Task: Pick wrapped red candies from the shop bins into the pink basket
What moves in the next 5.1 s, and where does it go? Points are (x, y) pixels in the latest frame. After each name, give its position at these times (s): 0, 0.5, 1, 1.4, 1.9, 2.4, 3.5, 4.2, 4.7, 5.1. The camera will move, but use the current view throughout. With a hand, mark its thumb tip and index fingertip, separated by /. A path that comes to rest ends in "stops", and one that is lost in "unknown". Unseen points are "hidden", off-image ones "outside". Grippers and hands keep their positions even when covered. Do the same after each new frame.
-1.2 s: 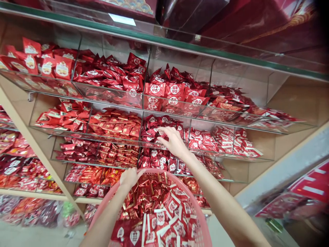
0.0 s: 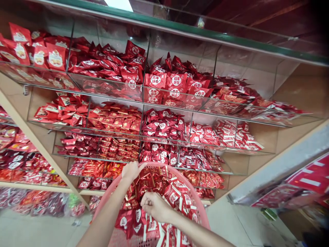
dark red wrapped candy: (140, 213) (138, 220) hidden hidden hidden hidden hidden hidden hidden hidden
dark red wrapped candy: hidden hidden hidden (169, 129) (177, 127) (131, 214) hidden hidden hidden hidden
dark red wrapped candy: hidden hidden hidden hidden hidden hidden (154, 126) (157, 125) (138, 217) hidden
right hand: (147, 208)/(142, 209) (148, 211)/(141, 213) (149, 173)/(147, 174) (169, 132)/(164, 129) (173, 133)/(169, 131) (137, 213)/(137, 215) (162, 131)/(152, 123) (159, 133)/(154, 120) (142, 229)/(135, 207) (137, 232)/(135, 224)

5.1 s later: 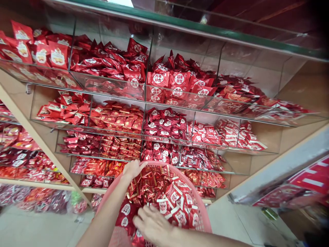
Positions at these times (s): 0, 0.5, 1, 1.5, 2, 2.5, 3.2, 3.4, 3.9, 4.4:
dark red wrapped candy: hidden hidden hidden hidden (180, 128) (183, 124) (143, 213) (135, 214) hidden hidden
right hand: (139, 230)/(137, 222) outside/(132, 246) (131, 234)/(132, 232) (125, 240)/(125, 224) (178, 129)/(179, 127) (187, 122)/(186, 122) (149, 203)/(150, 206) (134, 211)/(134, 210) (134, 246)/(136, 228) outside/(131, 233)

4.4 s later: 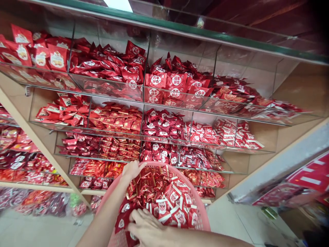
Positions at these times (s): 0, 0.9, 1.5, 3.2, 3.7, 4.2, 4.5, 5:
dark red wrapped candy: hidden hidden (168, 127) (143, 211) (143, 211) (143, 211) (143, 211) hidden
dark red wrapped candy: hidden hidden hidden (165, 122) (165, 123) (167, 122) (158, 149) (143, 212)
right hand: outside/(130, 233) (144, 184)/(146, 175) (166, 130)/(167, 130) (151, 171)/(145, 170) (161, 125)/(170, 116) (168, 125)/(173, 114) (161, 155)/(162, 138) (145, 222)/(142, 201)

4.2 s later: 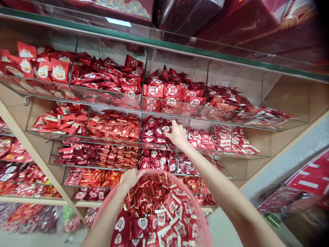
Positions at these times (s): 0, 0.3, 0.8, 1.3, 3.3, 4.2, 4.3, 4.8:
dark red wrapped candy: (166, 129) (156, 156) (141, 224) (139, 218) hidden hidden hidden hidden
dark red wrapped candy: hidden hidden hidden hidden (144, 192) (140, 218) stops
right hand: (166, 132)/(171, 122) (159, 162)/(160, 146) (144, 236)/(140, 212) (141, 225)/(141, 201) (151, 196)/(144, 176) (153, 151)/(151, 147) (156, 142)/(156, 136) (159, 138)/(155, 138)

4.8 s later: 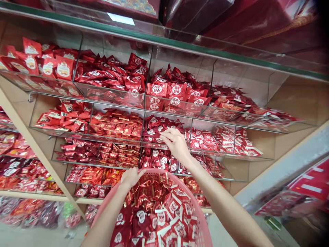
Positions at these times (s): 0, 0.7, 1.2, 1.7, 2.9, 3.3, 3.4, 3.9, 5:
dark red wrapped candy: (161, 138) (145, 217) (142, 218) hidden hidden hidden hidden hidden hidden
dark red wrapped candy: hidden hidden hidden (165, 135) (151, 179) (128, 220) (123, 230) hidden hidden
right hand: (161, 138)/(158, 138) (147, 207)/(151, 210) (144, 211)/(147, 206) (170, 142)/(164, 136) (161, 175)/(161, 180) unknown

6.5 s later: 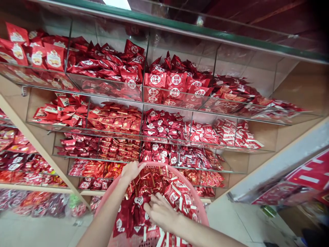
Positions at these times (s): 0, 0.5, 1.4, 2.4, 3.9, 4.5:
dark red wrapped candy: hidden hidden (152, 127) (145, 183) (140, 212) (140, 212)
right hand: (150, 216)/(147, 208) (149, 196)/(155, 189) (149, 134)/(150, 127) (147, 193)/(146, 182) (135, 203)/(138, 190) (156, 133)/(144, 127)

